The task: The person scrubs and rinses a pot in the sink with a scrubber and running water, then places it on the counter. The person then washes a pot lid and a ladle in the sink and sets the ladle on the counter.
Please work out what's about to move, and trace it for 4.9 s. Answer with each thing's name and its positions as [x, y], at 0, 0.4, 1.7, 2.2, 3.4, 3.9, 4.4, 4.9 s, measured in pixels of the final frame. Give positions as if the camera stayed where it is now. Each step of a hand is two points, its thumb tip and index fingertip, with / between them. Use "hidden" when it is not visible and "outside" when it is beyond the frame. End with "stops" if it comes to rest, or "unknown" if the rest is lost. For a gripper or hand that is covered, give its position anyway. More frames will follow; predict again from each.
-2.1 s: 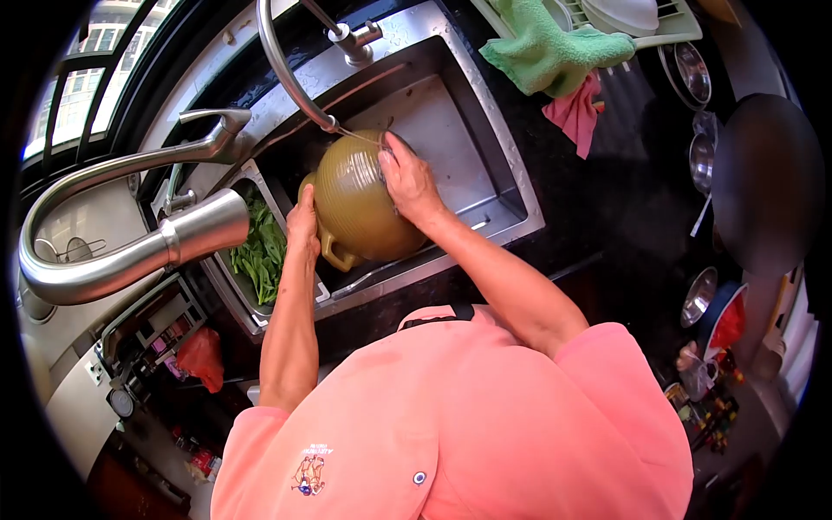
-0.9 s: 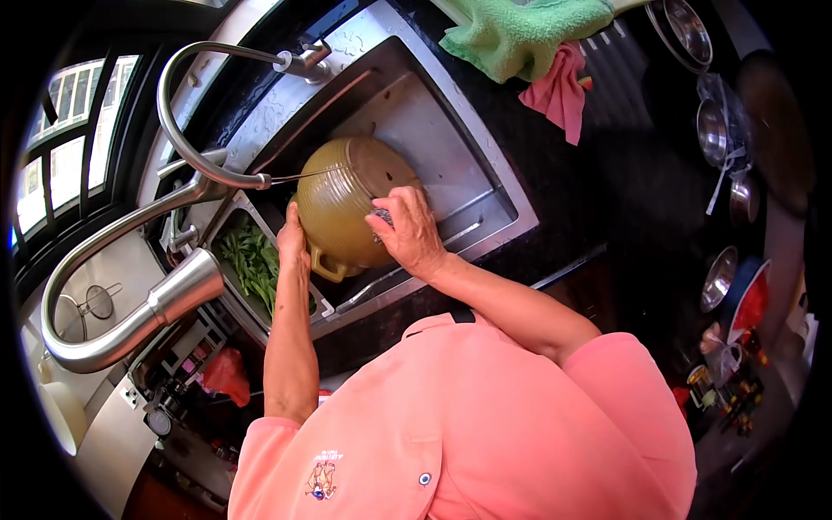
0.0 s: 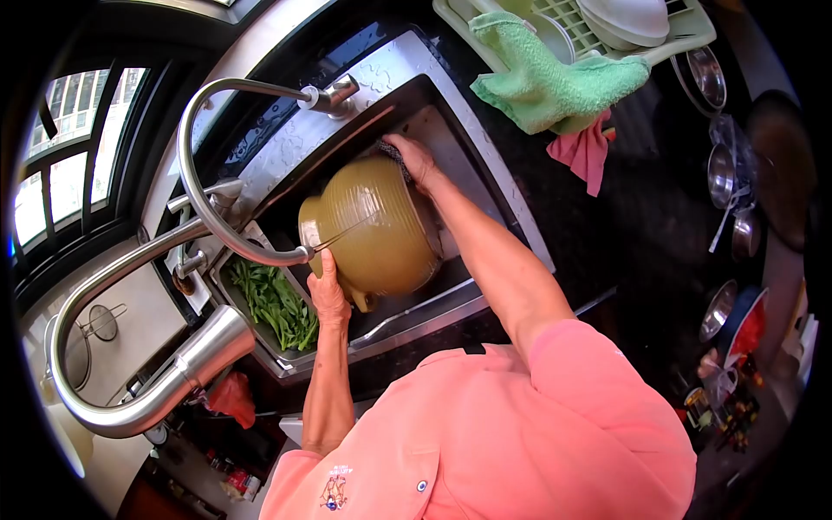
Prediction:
olive-brown ceramic pot: [372, 231] [371, 241] [372, 245] [365, 241] [361, 250] [368, 251] [365, 254] [368, 259]
steel wool scrubber: [391, 152] [384, 185] [356, 195] [393, 214] [405, 234] [400, 236] [419, 209] [381, 190]
left hand: [324, 250]/[334, 246] [301, 229]/[329, 221] [335, 239]/[344, 251] [332, 237]/[340, 252] [337, 240]/[337, 247] [342, 240]/[342, 241] [335, 236]/[339, 242] [333, 226]/[341, 235]
right hand: [387, 137]/[380, 147] [374, 176]/[369, 172] [346, 200]/[359, 192] [376, 215]/[386, 205] [387, 232]/[397, 221] [385, 234]/[392, 225] [404, 203]/[415, 199] [367, 198]/[375, 189]

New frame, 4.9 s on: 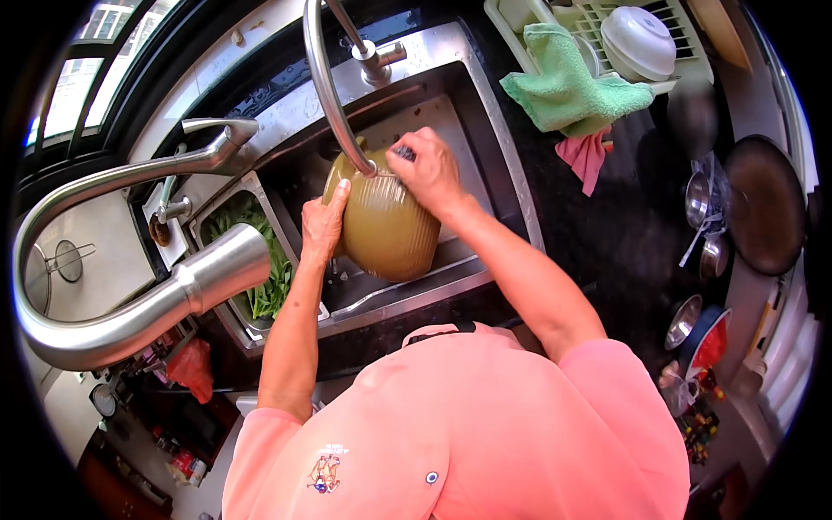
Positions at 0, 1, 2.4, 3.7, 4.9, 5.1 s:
olive-brown ceramic pot: [382, 217] [366, 220] [392, 197] [402, 184] stops
steel wool scrubber: [404, 155] [429, 176] [473, 214] hidden hidden hidden
left hand: [347, 183]/[347, 197] [315, 199]/[327, 213] [450, 228]/[436, 223] [266, 227]/[275, 214] [392, 166]/[418, 170] [404, 135]/[420, 129]
right hand: [390, 159]/[398, 153] [427, 154]/[425, 157] [478, 189]/[475, 187] [435, 106]/[434, 103] [403, 155]/[394, 168] [397, 180]/[406, 164]

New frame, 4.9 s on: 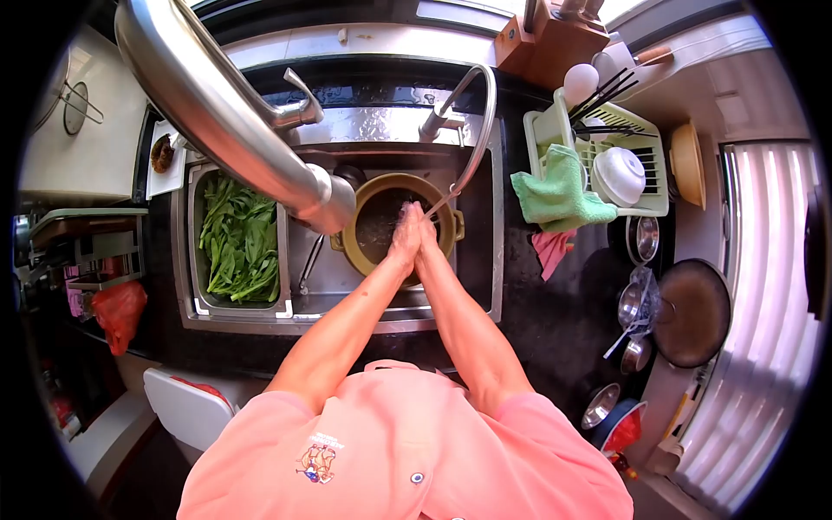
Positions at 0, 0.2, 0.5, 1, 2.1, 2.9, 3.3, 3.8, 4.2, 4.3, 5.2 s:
olive-brown ceramic pot: [397, 226] [397, 226] [397, 226] [400, 229] [391, 247] [391, 246] [394, 247] [398, 246] [400, 246] [400, 246] [414, 248]
left hand: [407, 207]/[424, 219] [416, 188]/[429, 189] [400, 212]/[416, 215] [351, 221]/[332, 215] [353, 241]/[343, 233] [349, 249]/[342, 246] [353, 243]/[347, 242] [355, 242]/[347, 232] [366, 237]/[355, 219] [366, 238]/[356, 219] [392, 236]/[384, 216]
right hand: [413, 203]/[397, 211] [413, 218]/[417, 211] [390, 239]/[411, 228] [392, 264]/[403, 268] [401, 258]/[404, 257] [392, 261]/[393, 261] [397, 263]/[399, 263] [404, 232]/[403, 227] [385, 271]/[384, 273] [399, 262]/[398, 261] [371, 231]/[371, 228]

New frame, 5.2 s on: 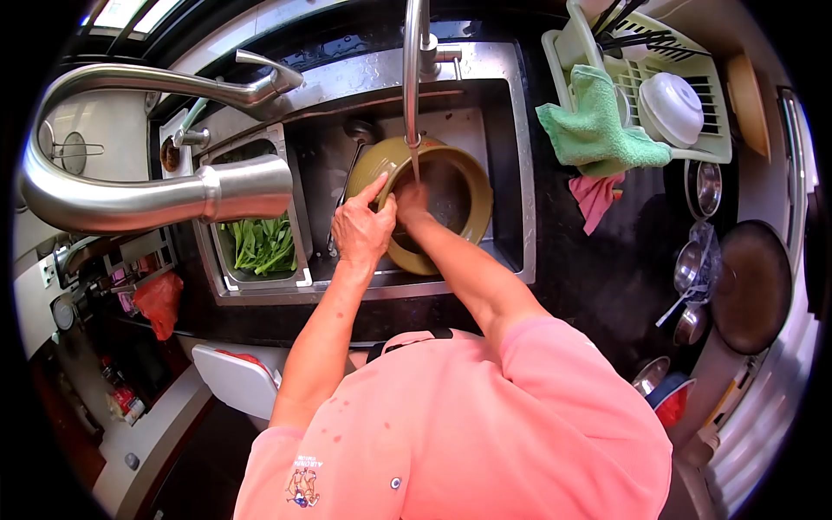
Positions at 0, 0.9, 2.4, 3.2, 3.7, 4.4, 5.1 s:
olive-brown ceramic pot: [422, 204] [411, 210] [415, 210] [408, 213] [410, 202] [399, 214] [399, 214]
steel wool scrubber: hidden hidden [421, 231] [441, 243] hidden hidden hidden
left hand: [391, 195]/[382, 173] [393, 202]/[390, 178] [404, 197]/[397, 187] [392, 196]/[385, 185] [390, 194]/[383, 182] [401, 198]/[394, 184] [396, 197]/[391, 185]
right hand: [392, 184]/[394, 181] [449, 201]/[452, 202] [415, 235]/[418, 229] [447, 245]/[451, 239] [426, 189]/[424, 180] [449, 193]/[447, 183] [457, 217]/[463, 213]

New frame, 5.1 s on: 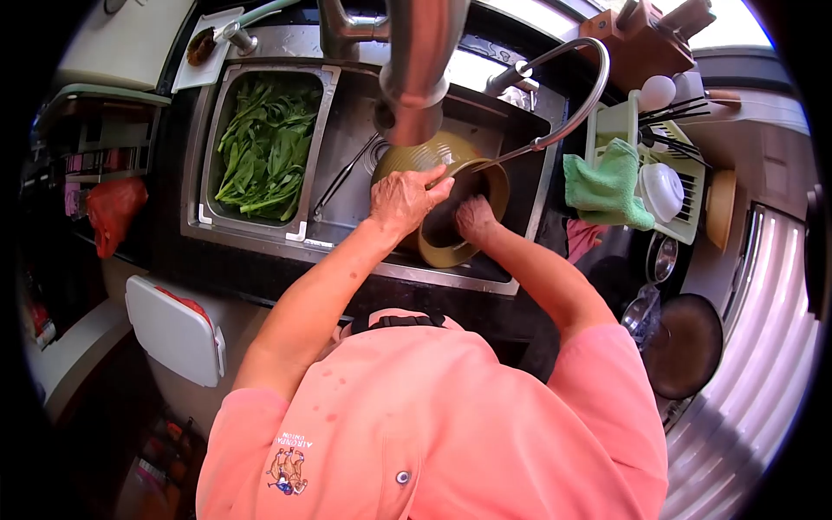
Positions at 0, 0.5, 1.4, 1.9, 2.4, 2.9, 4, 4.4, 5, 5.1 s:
olive-brown ceramic pot: [442, 198] [454, 193] [465, 194] [448, 190] [439, 181] stops
steel wool scrubber: hidden hidden [480, 166] [434, 232] hidden hidden hidden hidden hidden hidden
left hand: [450, 182]/[440, 170] [439, 172]/[424, 163] [450, 170]/[428, 156] [435, 157]/[417, 152] [437, 144]/[420, 141] [438, 151]/[418, 148] [421, 143]/[403, 146] [428, 145]/[409, 144] stops
right hand: [461, 221]/[465, 219] [403, 221]/[404, 221] [486, 166]/[489, 171] [422, 225]/[417, 217] [405, 169]/[405, 170] [389, 214]/[390, 216] [429, 136]/[420, 130] [390, 229]/[388, 227] [406, 180]/[406, 180] [408, 204]/[410, 204]

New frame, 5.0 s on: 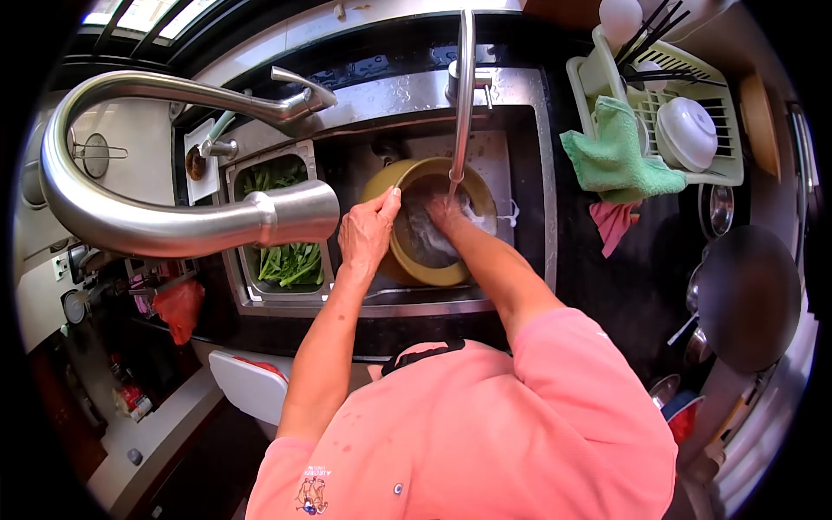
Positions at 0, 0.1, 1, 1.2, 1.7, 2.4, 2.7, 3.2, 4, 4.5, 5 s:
olive-brown ceramic pot: [428, 221] [426, 225] [428, 236] [427, 238] [433, 224] [446, 238] [459, 245] [459, 250] [430, 212] [459, 218] [426, 225]
left hand: [397, 191]/[389, 192] [400, 194]/[391, 194] [422, 196]/[414, 180] [422, 210]/[409, 172] [372, 201]/[388, 215] [502, 286]/[451, 244] [521, 302]/[477, 255] [521, 312]/[481, 266] [402, 189]/[369, 171] [378, 204]/[411, 205] [363, 170]/[395, 175]
right hand: [424, 210]/[426, 209] [433, 233]/[437, 231] [470, 246]/[477, 230] [438, 193]/[421, 201] [479, 202]/[461, 213] [537, 248]/[500, 231] [549, 258]/[512, 236] [549, 264]/[515, 239] [483, 184]/[453, 185] [512, 223]/[482, 215] [455, 221]/[457, 235]

